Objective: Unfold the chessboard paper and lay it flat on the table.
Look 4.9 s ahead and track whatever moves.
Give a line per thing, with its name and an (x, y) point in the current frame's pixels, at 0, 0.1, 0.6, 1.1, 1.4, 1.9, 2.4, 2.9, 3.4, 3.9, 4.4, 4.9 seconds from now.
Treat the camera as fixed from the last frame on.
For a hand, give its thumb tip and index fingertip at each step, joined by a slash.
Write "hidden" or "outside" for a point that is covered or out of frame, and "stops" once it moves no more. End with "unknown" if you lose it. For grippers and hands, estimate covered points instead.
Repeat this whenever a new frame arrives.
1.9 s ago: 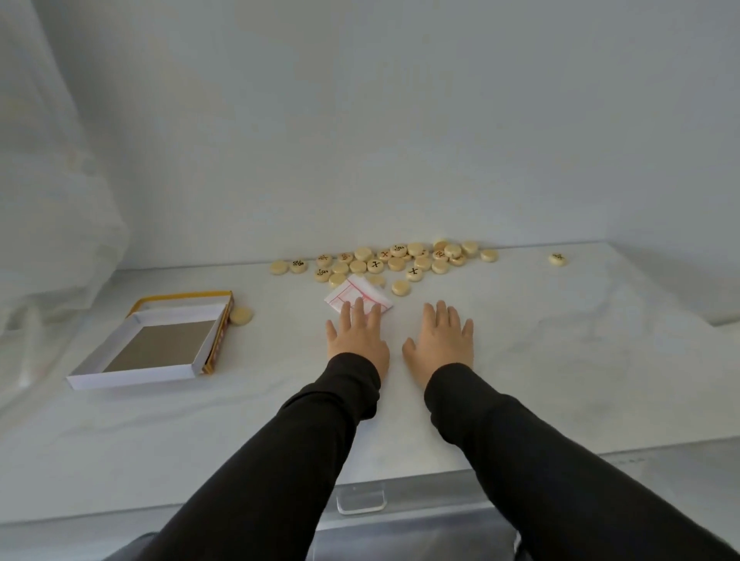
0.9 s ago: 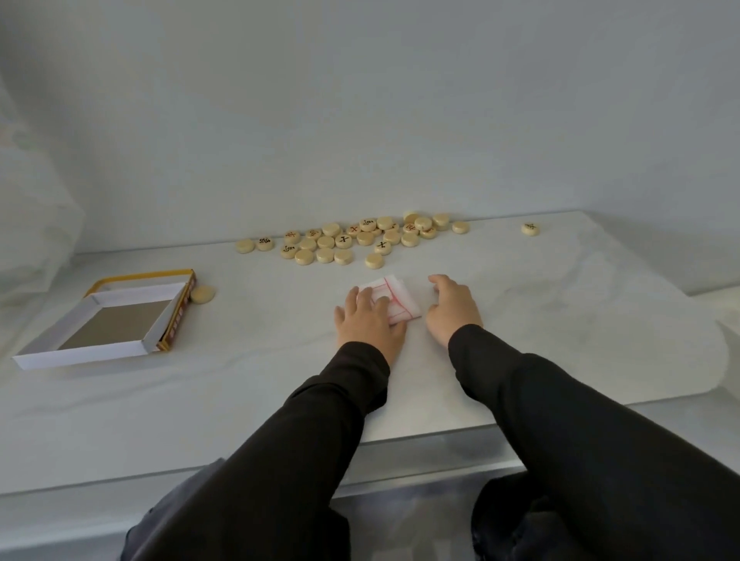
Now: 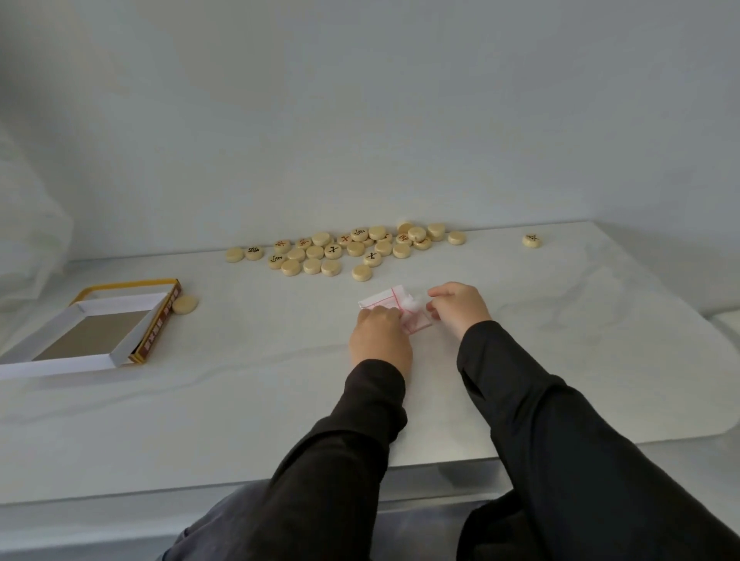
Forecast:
white chessboard paper with red grid: (398, 309) (401, 311) (404, 321) (398, 297) (399, 274) (399, 259) (381, 272) (392, 309) (386, 244) (397, 309) (430, 285) (440, 320)
left hand: (390, 323)/(398, 317) (394, 319)/(399, 316) (375, 284)/(386, 287) (356, 276)/(335, 254) (377, 278)/(376, 257) (396, 257)/(404, 267) (347, 269)/(356, 266) (342, 297)/(321, 266) (307, 272)/(303, 253) (308, 275)/(322, 261) (364, 335)/(372, 309) (360, 305)/(371, 287)
right hand: (438, 303)/(426, 294) (442, 304)/(431, 293) (438, 276)/(430, 264) (416, 277)/(411, 287) (422, 261)/(414, 265) (410, 255)/(400, 258) (428, 256)/(424, 264) (441, 280)/(437, 290) (403, 287)/(393, 295) (406, 304)/(394, 311) (508, 271)/(496, 263) (407, 318)/(434, 291)

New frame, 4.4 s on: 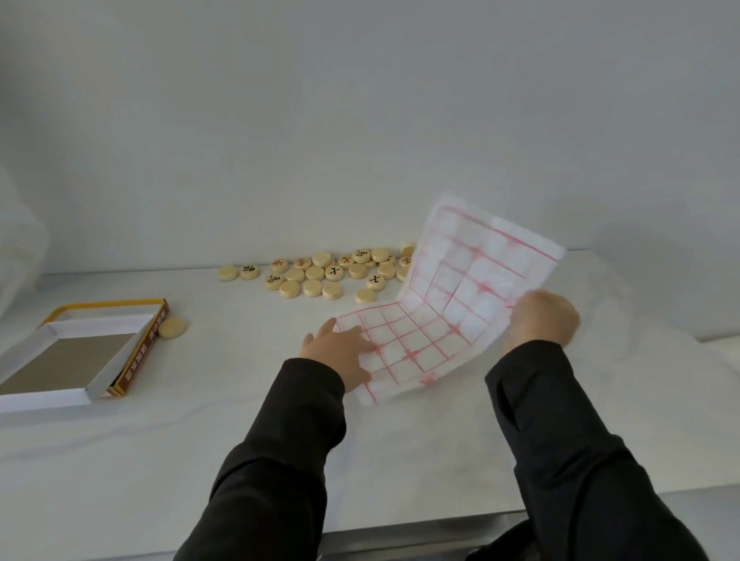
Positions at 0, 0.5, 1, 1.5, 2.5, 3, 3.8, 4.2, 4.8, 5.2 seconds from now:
white chessboard paper with red grid: (442, 315) (450, 351) (429, 356) (425, 367) (408, 367) (402, 355) (401, 348) (401, 351) (407, 342) (408, 344)
left hand: (371, 367)/(377, 337) (366, 334)/(377, 313) (365, 312)/(368, 290) (354, 322)/(364, 308) (337, 394)/(348, 365) (339, 366)/(341, 352) (365, 346)/(367, 360) (349, 345)/(352, 353) (279, 362)/(263, 361) (281, 377)/(265, 373)
right hand: (524, 303)/(512, 294) (414, 348)/(440, 318) (400, 352)/(421, 312) (421, 388)/(397, 329) (401, 405)/(409, 396) (408, 371)/(404, 374) (418, 359)/(407, 361) (423, 343)/(415, 348) (532, 343)/(518, 357) (510, 361)/(509, 327)

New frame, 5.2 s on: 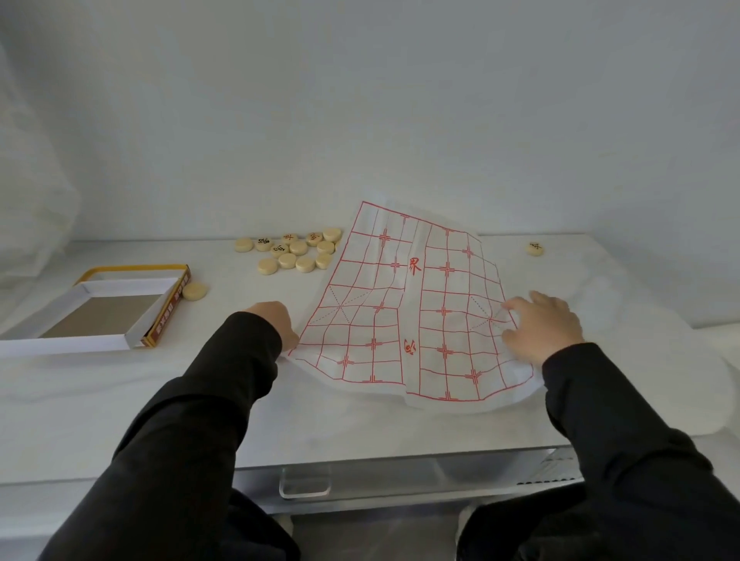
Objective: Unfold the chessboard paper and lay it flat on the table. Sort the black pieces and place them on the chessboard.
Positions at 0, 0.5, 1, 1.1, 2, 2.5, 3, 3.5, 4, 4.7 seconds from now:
white chessboard paper with red grid: (412, 310) (395, 311) (399, 322) (396, 319) (406, 334) (412, 367) (414, 370) (409, 359) (414, 344) (419, 342)
bunch of round wooden chess pieces: (301, 249) (301, 249) (301, 249) (301, 249) (301, 249) (301, 249) (301, 249) (301, 249) (301, 249) (337, 240)
left hand: (295, 336)/(280, 333) (348, 283)/(330, 299) (411, 352)/(436, 333) (391, 334)/(410, 299) (369, 370)/(360, 316) (374, 361)/(367, 308) (391, 354)/(372, 312) (390, 343)/(369, 300) (392, 312)/(373, 275) (362, 318)/(344, 272)
right hand: (504, 326)/(505, 297) (448, 366)/(448, 319) (452, 364)/(447, 321) (452, 365)/(447, 322) (419, 362)/(430, 321) (414, 357)/(414, 315) (418, 338)/(428, 312) (417, 335)/(441, 302) (410, 297)/(430, 264) (410, 243)/(428, 232)

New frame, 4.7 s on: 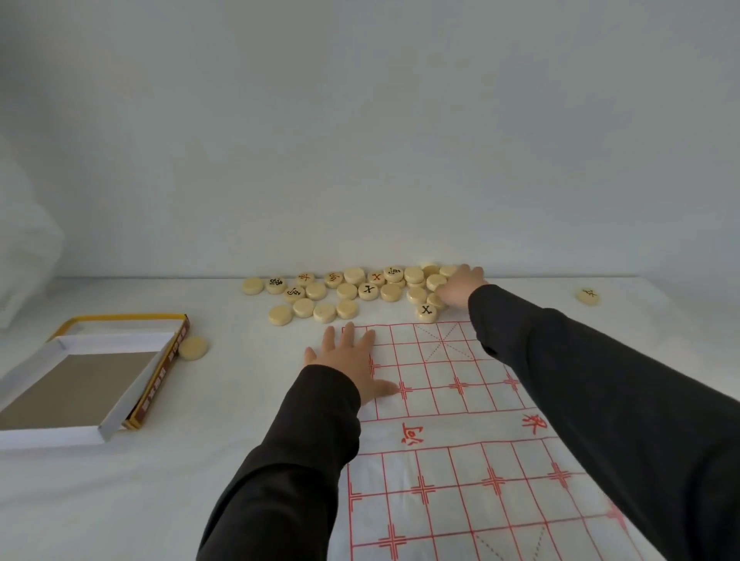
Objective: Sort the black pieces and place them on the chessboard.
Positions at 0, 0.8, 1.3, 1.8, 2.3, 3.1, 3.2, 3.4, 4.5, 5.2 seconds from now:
white chessboard paper with red grid: (472, 428) (472, 428) (472, 428) (472, 428) (494, 435) (494, 429) (492, 429) (491, 428) (517, 408) (517, 408)
bunch of round wooden chess pieces: (364, 288) (288, 302) stops
left hand: (394, 386)/(370, 324) (384, 394)/(355, 330) (387, 413)/(360, 340) (399, 424)/(369, 348) (410, 429)/(377, 357) (400, 428)/(365, 366) (398, 433)/(360, 368) (396, 434)/(363, 367) (416, 399)/(399, 339) (444, 391)/(424, 334)
right hand: (445, 289)/(465, 274) (425, 283)/(432, 285) (414, 307)/(423, 301) (375, 289)/(376, 295) (397, 324)/(411, 317) (362, 331)/(381, 315) (361, 328)/(379, 312) (355, 320)/(360, 316) (367, 283)/(365, 282) (539, 293)/(564, 282)

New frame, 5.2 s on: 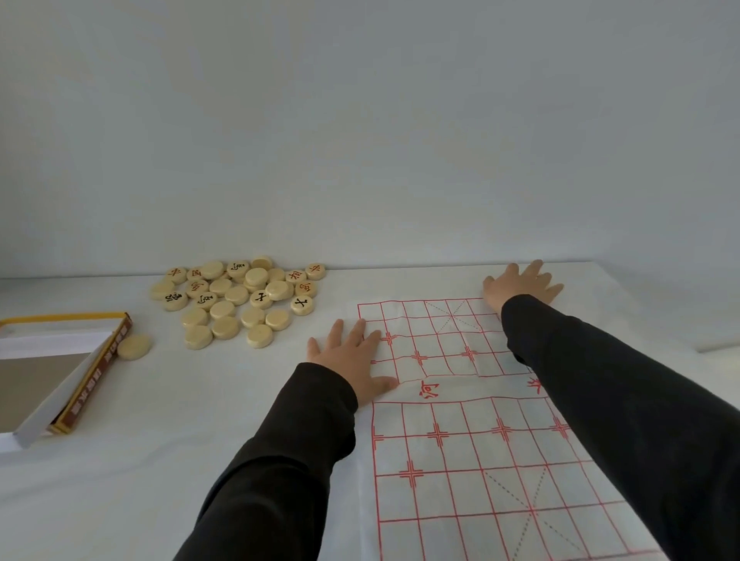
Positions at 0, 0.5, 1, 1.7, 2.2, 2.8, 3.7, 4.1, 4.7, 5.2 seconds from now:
white chessboard paper with red grid: (483, 387) (483, 387) (483, 387) (452, 365) (455, 344) (442, 351) stops
round wooden piece with red character: (134, 346) (134, 346) (134, 346) (134, 346) (134, 346) (134, 346) (206, 374) (201, 377) (206, 397) (201, 409)
round wooden piece with red character: (259, 335) (259, 335) (259, 335) (259, 335) (259, 335) (259, 335) (271, 362) (269, 357) (261, 389) (251, 389)
left hand: (396, 378)/(379, 323) (396, 379)/(379, 324) (363, 399)/(346, 336) (372, 350)/(358, 315) (355, 353)/(347, 317) (206, 354)/(170, 317) (210, 376)/(209, 345) (209, 378)/(210, 348) (195, 388)/(224, 360) (214, 401)/(222, 364)
right hand: (493, 279)/(518, 268) (452, 270)/(461, 259) (310, 257)/(316, 256) (373, 341)/(389, 307) (367, 329)/(382, 298) (285, 345)/(302, 303) (269, 369)/(262, 340) (278, 354)/(266, 353) (272, 404)/(262, 345) (261, 377)/(257, 336)

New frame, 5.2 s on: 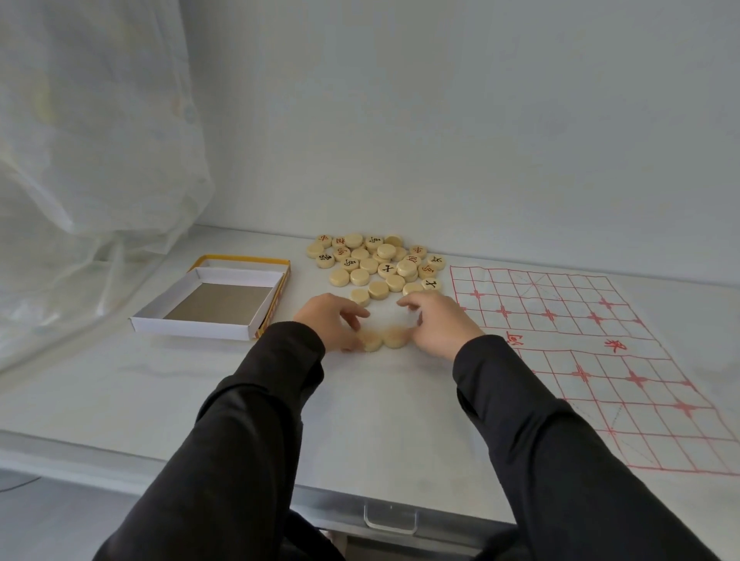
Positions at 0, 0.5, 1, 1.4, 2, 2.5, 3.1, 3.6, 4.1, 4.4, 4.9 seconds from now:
round wooden piece with black character: (360, 296) (361, 300) (350, 309) (356, 317) (374, 320) stops
round wooden piece with black character: (413, 289) (413, 298) (412, 311) (415, 310) (401, 318) stops
round wooden piece with black character: (378, 290) (378, 290) (378, 290) (378, 290) (378, 290) (376, 292) (377, 310) (370, 310) (356, 305) (359, 311) (370, 313)
round wooden piece with red character: (395, 282) (395, 282) (395, 282) (395, 282) (395, 282) (402, 286) (402, 301) (403, 304) (386, 299) stops
left hand: (363, 341)/(367, 314) (359, 306)/(367, 282) (359, 303)/(351, 301) (343, 306)/(349, 307) (350, 300)/(363, 299) (364, 293)/(373, 286) (372, 302)/(373, 289) (377, 308)/(366, 300) (339, 300)/(356, 297) (338, 305)/(361, 298) (332, 293)/(350, 276)
right hand: (401, 330)/(397, 297) (412, 310)/(410, 290) (406, 317)/(407, 305) (413, 310)/(407, 300) (426, 304)/(414, 272) (417, 295)/(405, 269) (401, 296)/(397, 286) (404, 295)/(400, 285) (395, 304)/(389, 304) (412, 297)/(395, 273) (416, 283)/(410, 250)

